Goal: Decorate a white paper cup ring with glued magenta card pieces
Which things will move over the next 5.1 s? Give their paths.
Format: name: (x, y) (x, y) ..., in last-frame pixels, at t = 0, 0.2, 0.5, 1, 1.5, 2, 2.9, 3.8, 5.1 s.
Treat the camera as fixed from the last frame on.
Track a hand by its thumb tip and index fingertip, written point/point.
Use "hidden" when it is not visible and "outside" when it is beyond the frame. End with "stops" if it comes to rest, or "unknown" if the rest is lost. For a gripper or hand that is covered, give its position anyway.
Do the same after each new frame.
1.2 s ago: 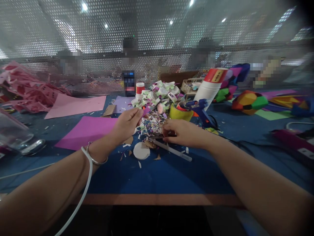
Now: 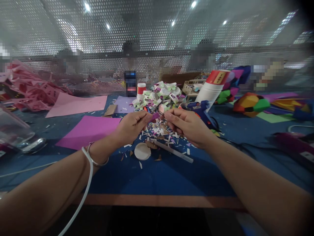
magenta card strip: (154, 117) (156, 118) (157, 119) (157, 122) (157, 121) (158, 122) (151, 135) (161, 132) (153, 128)
small metal scissors: (161, 115) (162, 116) (162, 118) hidden hidden hidden (167, 119) hidden hidden
left hand: (153, 115)/(147, 127) (153, 116)/(145, 128) (154, 118)/(145, 130) (155, 120)/(147, 131) (155, 119)/(145, 131) (156, 118)/(149, 130) (160, 127)/(161, 130) (162, 121)/(164, 125) (159, 121)/(160, 125)
right hand: (164, 114)/(167, 122) (163, 117)/(164, 121) (161, 119)/(163, 123) (162, 119)/(164, 124) (162, 120)/(165, 125) (164, 116)/(170, 125) (159, 126)/(165, 126) (160, 120)/(164, 127) (161, 121)/(171, 130)

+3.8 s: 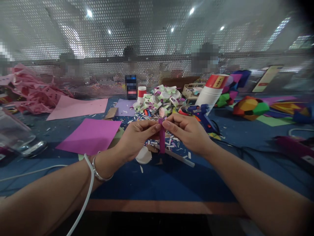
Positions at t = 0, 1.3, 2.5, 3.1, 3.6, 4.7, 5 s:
magenta card strip: (162, 136) (154, 132) (155, 132) (149, 133) (148, 128) (147, 125) (146, 125)
small metal scissors: hidden hidden hidden hidden (160, 127) (155, 141) (155, 141)
left hand: (163, 125)/(165, 129) (160, 124)/(161, 128) (161, 130)/(162, 133) (157, 125)/(153, 126) (150, 118)/(146, 120) (146, 115)/(143, 118) (149, 116)/(143, 119)
right hand: (161, 124)/(165, 131) (162, 124)/(172, 134) (164, 120)/(170, 129) (161, 125)/(168, 127) (154, 135)/(162, 133) (151, 146)/(160, 145) (150, 146)/(163, 146)

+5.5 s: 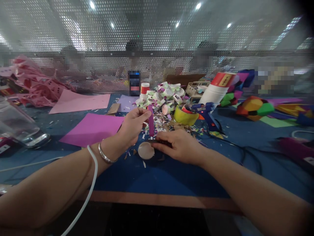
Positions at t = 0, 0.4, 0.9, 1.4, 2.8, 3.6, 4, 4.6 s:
magenta card strip: (151, 121) (148, 117) (151, 118) (154, 118) (146, 114) (146, 114) stops
small metal scissors: (157, 141) (166, 127) (165, 120) (166, 124) (162, 118) (163, 118) hidden hidden
left hand: (151, 111)/(148, 115) (146, 109)/(144, 113) (148, 109)/(145, 113) (152, 109)/(147, 114) (155, 114)/(155, 115) (155, 113)/(155, 116) (156, 115)/(157, 118) (158, 115)/(159, 119)
right hand: (154, 144)/(162, 147) (159, 129)/(167, 133) (161, 124)/(166, 128) (160, 128)/(164, 130) (163, 119)/(164, 130) (163, 121)/(166, 131) (164, 120)/(166, 132) (164, 122)/(168, 133)

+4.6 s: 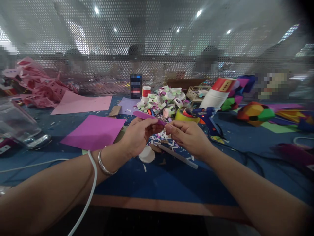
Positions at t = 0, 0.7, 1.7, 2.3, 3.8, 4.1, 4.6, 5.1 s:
small metal scissors: hidden hidden (161, 131) (161, 132) (164, 122) (164, 122) hidden hidden
left hand: (160, 118)/(161, 122) (159, 120)/(162, 123) (160, 119)/(153, 122) (160, 119)/(153, 122) (155, 115)/(152, 116) (158, 116)/(155, 118) (162, 119)/(161, 123) (160, 119)/(158, 121)
right hand: (165, 125)/(169, 137) (168, 118)/(171, 130) (160, 131)/(171, 140) (161, 132)/(171, 141) (166, 125)/(170, 137) (166, 123)/(169, 136) (167, 123)/(170, 136) (170, 120)/(173, 133)

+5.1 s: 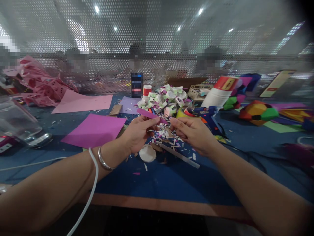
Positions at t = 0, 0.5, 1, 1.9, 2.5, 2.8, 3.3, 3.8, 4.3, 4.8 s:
magenta card strip: (151, 116) (158, 119) (160, 124) (162, 125) (170, 138) (169, 139) (167, 140) (158, 125) (162, 128) (163, 129)
left hand: (161, 117)/(159, 120) (164, 126)/(159, 127) (165, 134)/(161, 132) (164, 135)/(158, 125) (169, 147)/(167, 137) (168, 140)/(165, 131) (168, 140)/(167, 132) (160, 125)/(162, 114) (163, 132)/(168, 115) (166, 133)/(171, 116)
right hand: (171, 119)/(174, 132) (168, 123)/(170, 133) (165, 129)/(172, 137) (174, 118)/(175, 128) (170, 125)/(173, 126) (169, 127)/(172, 129) (170, 125)/(173, 127) (170, 120)/(169, 131) (166, 129)/(169, 139) (165, 131)/(170, 142)

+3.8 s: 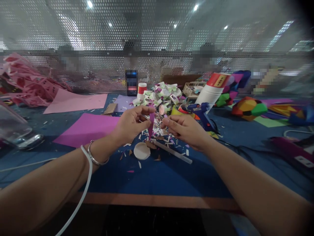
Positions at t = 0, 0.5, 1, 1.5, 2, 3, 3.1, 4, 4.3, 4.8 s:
magenta card strip: (152, 123) (155, 126) (156, 127) (156, 127) (156, 128) (147, 133) (147, 134) (160, 148) (162, 161) (166, 160)
left hand: (153, 123)/(155, 112) (156, 129)/(161, 112) (159, 131)/(164, 114) (158, 132)/(164, 114) (158, 132)/(164, 115) (150, 129)/(147, 121) (149, 128)/(146, 121) (163, 153)/(160, 141) (166, 160)/(158, 155) (160, 160)/(159, 153)
right hand: (163, 117)/(162, 129) (158, 127)/(163, 137) (157, 128)/(164, 139) (157, 129)/(164, 140) (157, 129)/(166, 140) (163, 133)/(171, 133) (163, 134)/(170, 132) (166, 137)/(174, 136) stops

